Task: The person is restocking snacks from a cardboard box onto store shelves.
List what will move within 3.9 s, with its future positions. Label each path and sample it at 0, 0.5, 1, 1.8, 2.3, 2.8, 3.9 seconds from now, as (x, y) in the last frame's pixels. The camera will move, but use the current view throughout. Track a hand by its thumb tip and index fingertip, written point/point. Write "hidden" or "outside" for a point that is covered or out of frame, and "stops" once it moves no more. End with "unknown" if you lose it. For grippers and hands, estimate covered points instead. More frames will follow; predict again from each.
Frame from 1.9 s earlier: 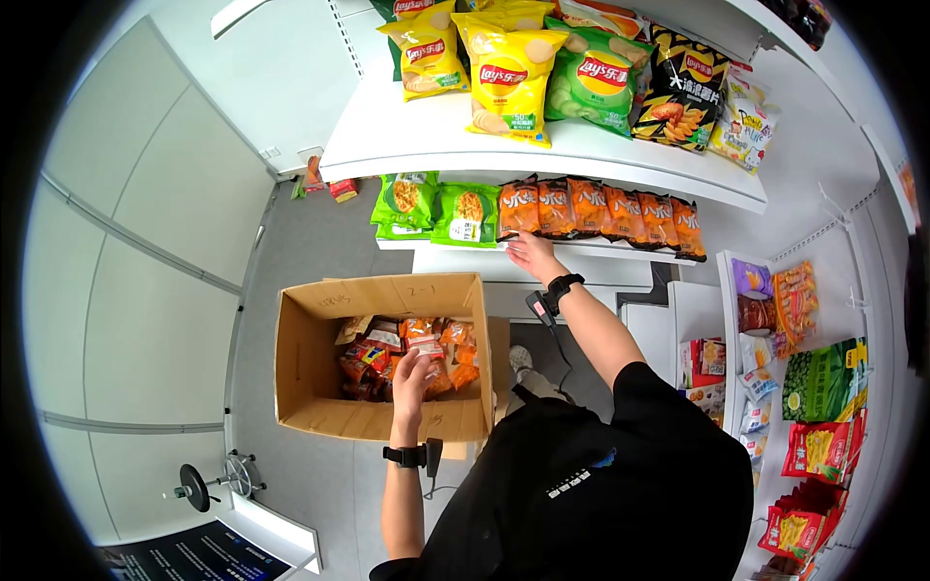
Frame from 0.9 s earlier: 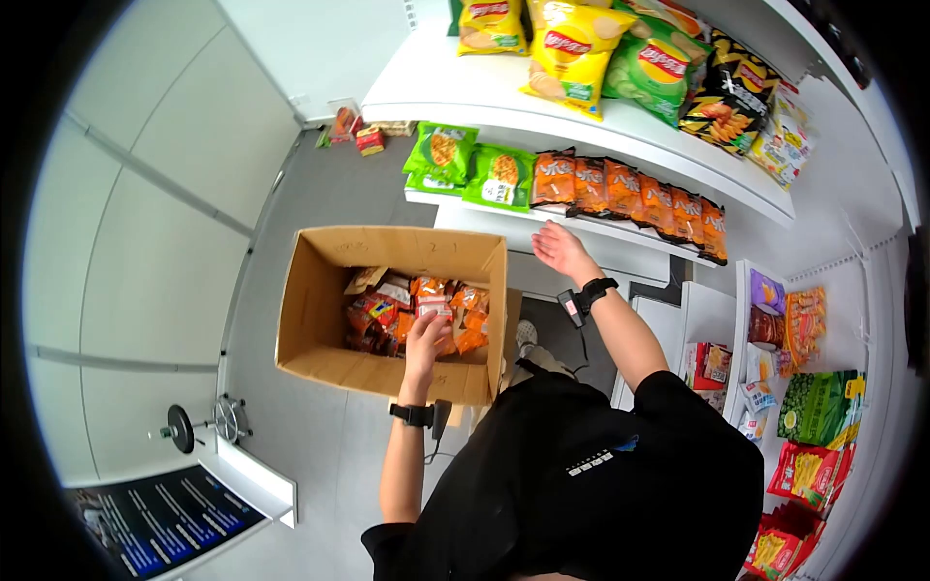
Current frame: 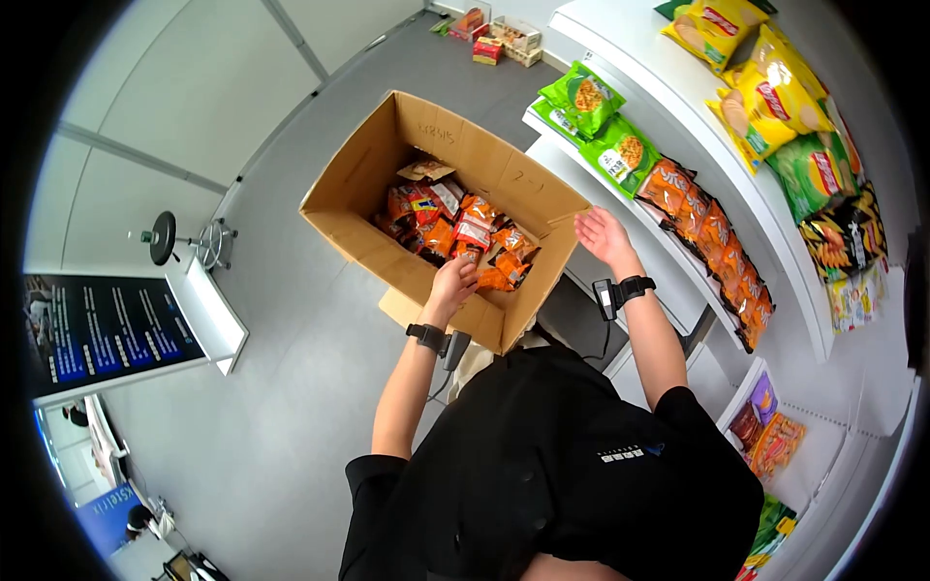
orange snack bag: hidden hidden (425, 256) (421, 266) (440, 251) (470, 203) (507, 261)
left hand: (464, 257)/(470, 260) (474, 240)/(478, 244) (463, 251)/(467, 259) (438, 268)/(437, 269) (451, 260)/(456, 262) (475, 218)/(483, 218) (488, 269)/(494, 272)
right hand: (596, 208)/(588, 212) (566, 175)/(564, 181) (540, 187)/(561, 187) (540, 187)/(553, 187) (540, 185)/(553, 185) (544, 183)/(556, 183) (549, 224)/(540, 238)

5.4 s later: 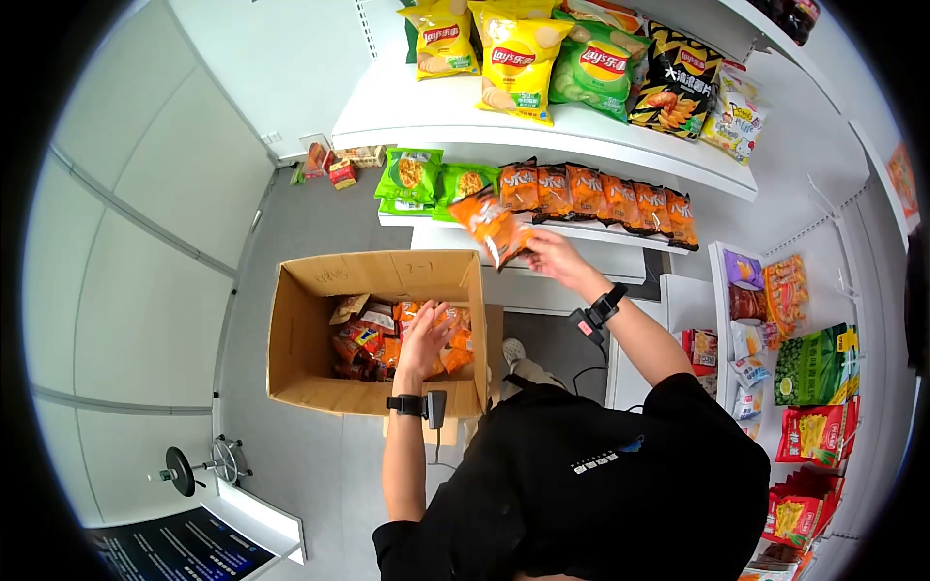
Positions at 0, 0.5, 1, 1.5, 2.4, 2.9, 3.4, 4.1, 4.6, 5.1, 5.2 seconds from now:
orange snack bag: (491, 227) (535, 183) stops
left hand: (428, 312)/(434, 302) (420, 317)/(426, 308) (418, 322)/(424, 313) (410, 325)/(419, 319) (388, 346)/(402, 343) (393, 341)/(405, 339) (399, 349)/(410, 348) (428, 360)/(435, 366) (445, 358)/(450, 361) (455, 363)/(459, 366) (451, 362)/(456, 365)
right hand: (529, 241)/(520, 238) (554, 202)/(552, 197) (556, 204)/(555, 202) (562, 217)/(549, 227) (489, 235)/(480, 246) (435, 234)/(437, 240) (421, 253)/(430, 255) (416, 258)/(430, 257) stops

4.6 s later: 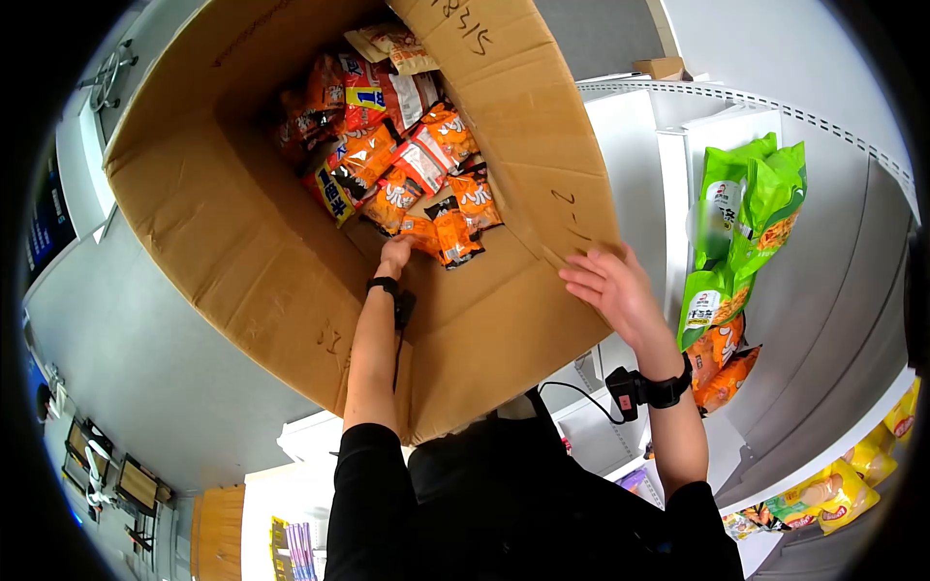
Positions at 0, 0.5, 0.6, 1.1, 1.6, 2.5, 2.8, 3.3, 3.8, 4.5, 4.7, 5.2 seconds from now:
orange snack bag: (420, 234) (427, 236) (429, 239) (457, 243) (484, 318) (550, 506) (551, 506) (582, 544) (622, 520) (684, 488) (705, 463) (706, 415)
open cardboard box: (381, 196) (382, 197) (384, 194) (395, 193) (386, 205) (394, 212) stops
left hand: (415, 237)/(415, 238) (416, 242)/(414, 244) (414, 239)/(413, 241) (436, 234)/(433, 240) (450, 323)/(465, 319) (462, 522)/(485, 511) (475, 516)/(488, 508) (575, 574)/(577, 543) (623, 541)/(613, 525) (671, 512)/(672, 488) (665, 509)/(672, 478) (661, 514)/(666, 481)
right hand: (596, 254)/(604, 239) (597, 264)/(609, 239) (599, 264)/(610, 240) (606, 261)/(617, 237) (606, 276)/(622, 243) (585, 546)/(616, 488) (601, 541)/(597, 492) (625, 560)/(622, 515) (663, 526)/(648, 497) (663, 504)/(662, 492) (684, 478)/(684, 471) (695, 430)/(695, 422)

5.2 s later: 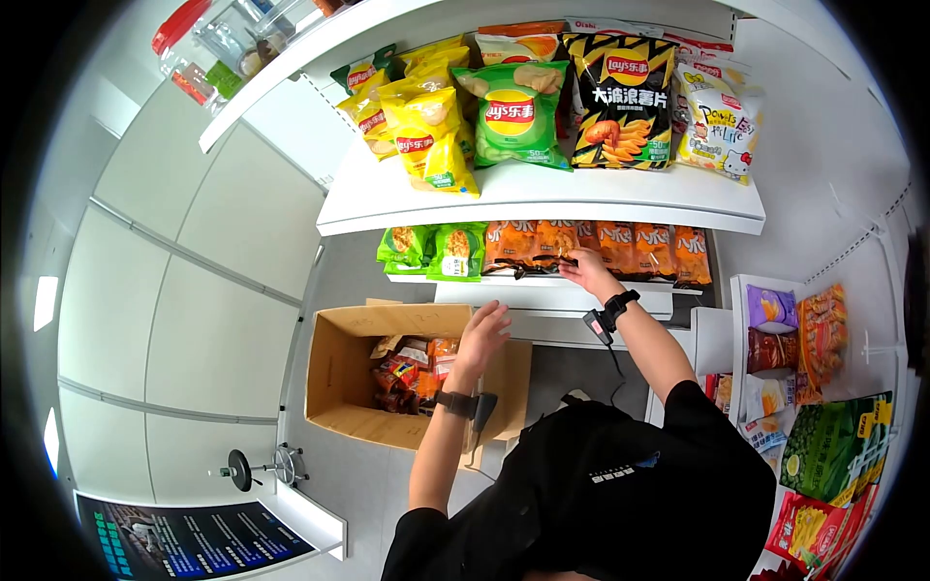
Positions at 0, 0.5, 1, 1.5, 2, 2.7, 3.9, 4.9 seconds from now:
left hand: (497, 313)/(499, 304) (506, 309)/(509, 300) (475, 325)/(482, 317) (436, 353)/(446, 347) (410, 391)/(419, 387) (401, 399)/(406, 401) (461, 400)/(467, 403) (442, 386)/(445, 387)
right hand: (569, 252)/(567, 252) (572, 253)/(570, 252) (576, 260)/(577, 253) (572, 278)/(579, 271) (493, 315)/(496, 314) (420, 310)/(431, 300) (425, 313)/(437, 307) (424, 312)/(436, 306)

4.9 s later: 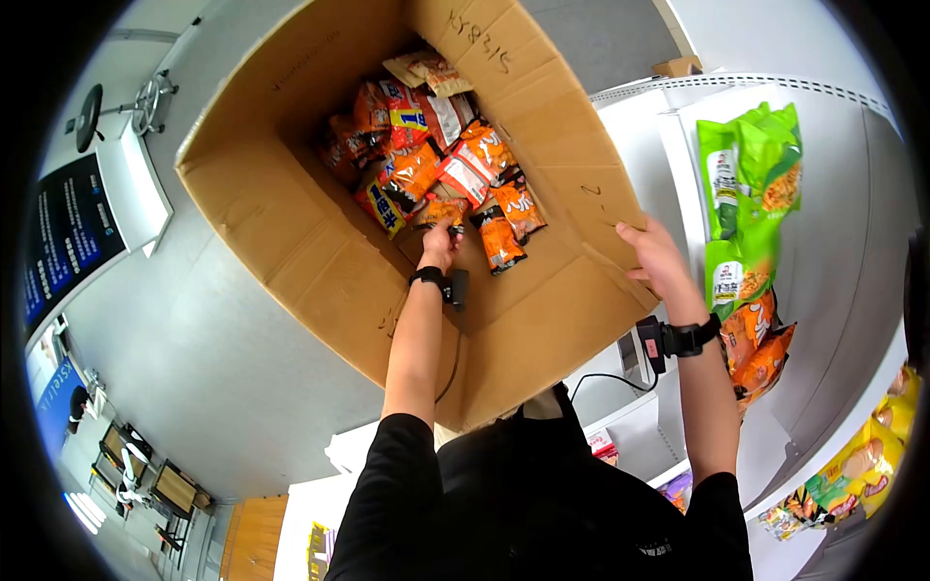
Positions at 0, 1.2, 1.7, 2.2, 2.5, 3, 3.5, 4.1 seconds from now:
orange snack bag: (440, 215) (476, 348) (515, 418) (590, 453) (618, 468) (699, 466) (745, 437) (738, 410)
left hand: (449, 218)/(451, 223) (472, 406)/(480, 391) (501, 488)/(502, 464) (557, 509)/(560, 465) (623, 492)/(623, 468) (698, 497)/(695, 473) (700, 490)/(697, 456) (695, 485)/(694, 455)
right hand: (621, 224)/(625, 216) (610, 337)/(596, 312) (542, 474)/(505, 437) (611, 504)/(594, 489) (639, 516)/(626, 501) (692, 511)/(699, 486) (746, 464)/(747, 455) (739, 438)/(741, 425)

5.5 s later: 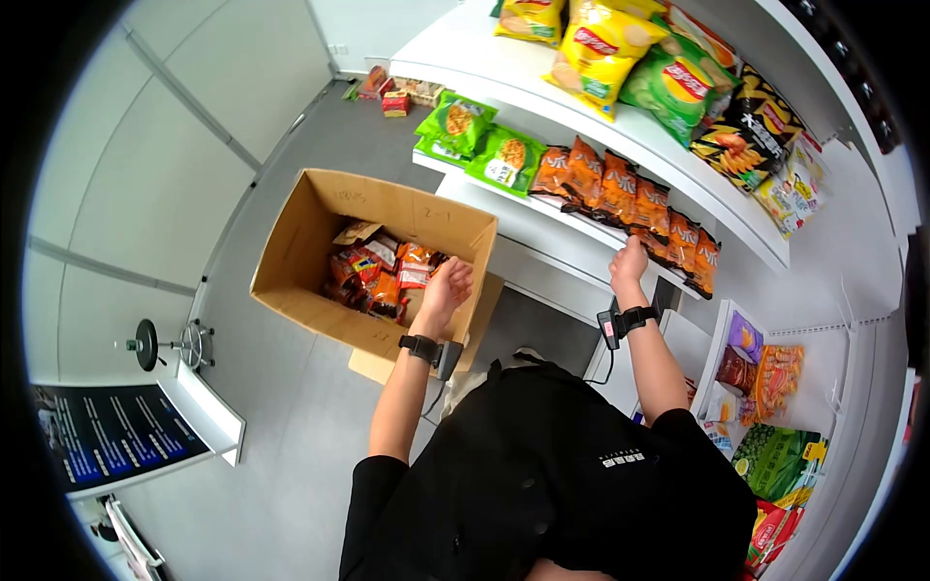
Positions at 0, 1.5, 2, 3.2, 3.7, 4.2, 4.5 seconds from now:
orange snack bag: (455, 299) (455, 299) (455, 299) (451, 289) (423, 267) (408, 251) (406, 257)
open cardboard box: (375, 267) (366, 267) (367, 271) (360, 259) (360, 257) (361, 260) (353, 254)
left hand: (453, 259)/(465, 264) (397, 285)/(408, 290) (431, 298)/(437, 305) (448, 291)/(457, 296) (412, 272)/(419, 272) (390, 258)/(401, 257) (380, 268)/(391, 268)
right hand: (630, 236)/(631, 252) (429, 211)/(458, 198) (433, 216)/(459, 197) (429, 217)/(448, 203) (436, 218)/(454, 202) (437, 220)/(449, 195) (429, 249)/(412, 215)

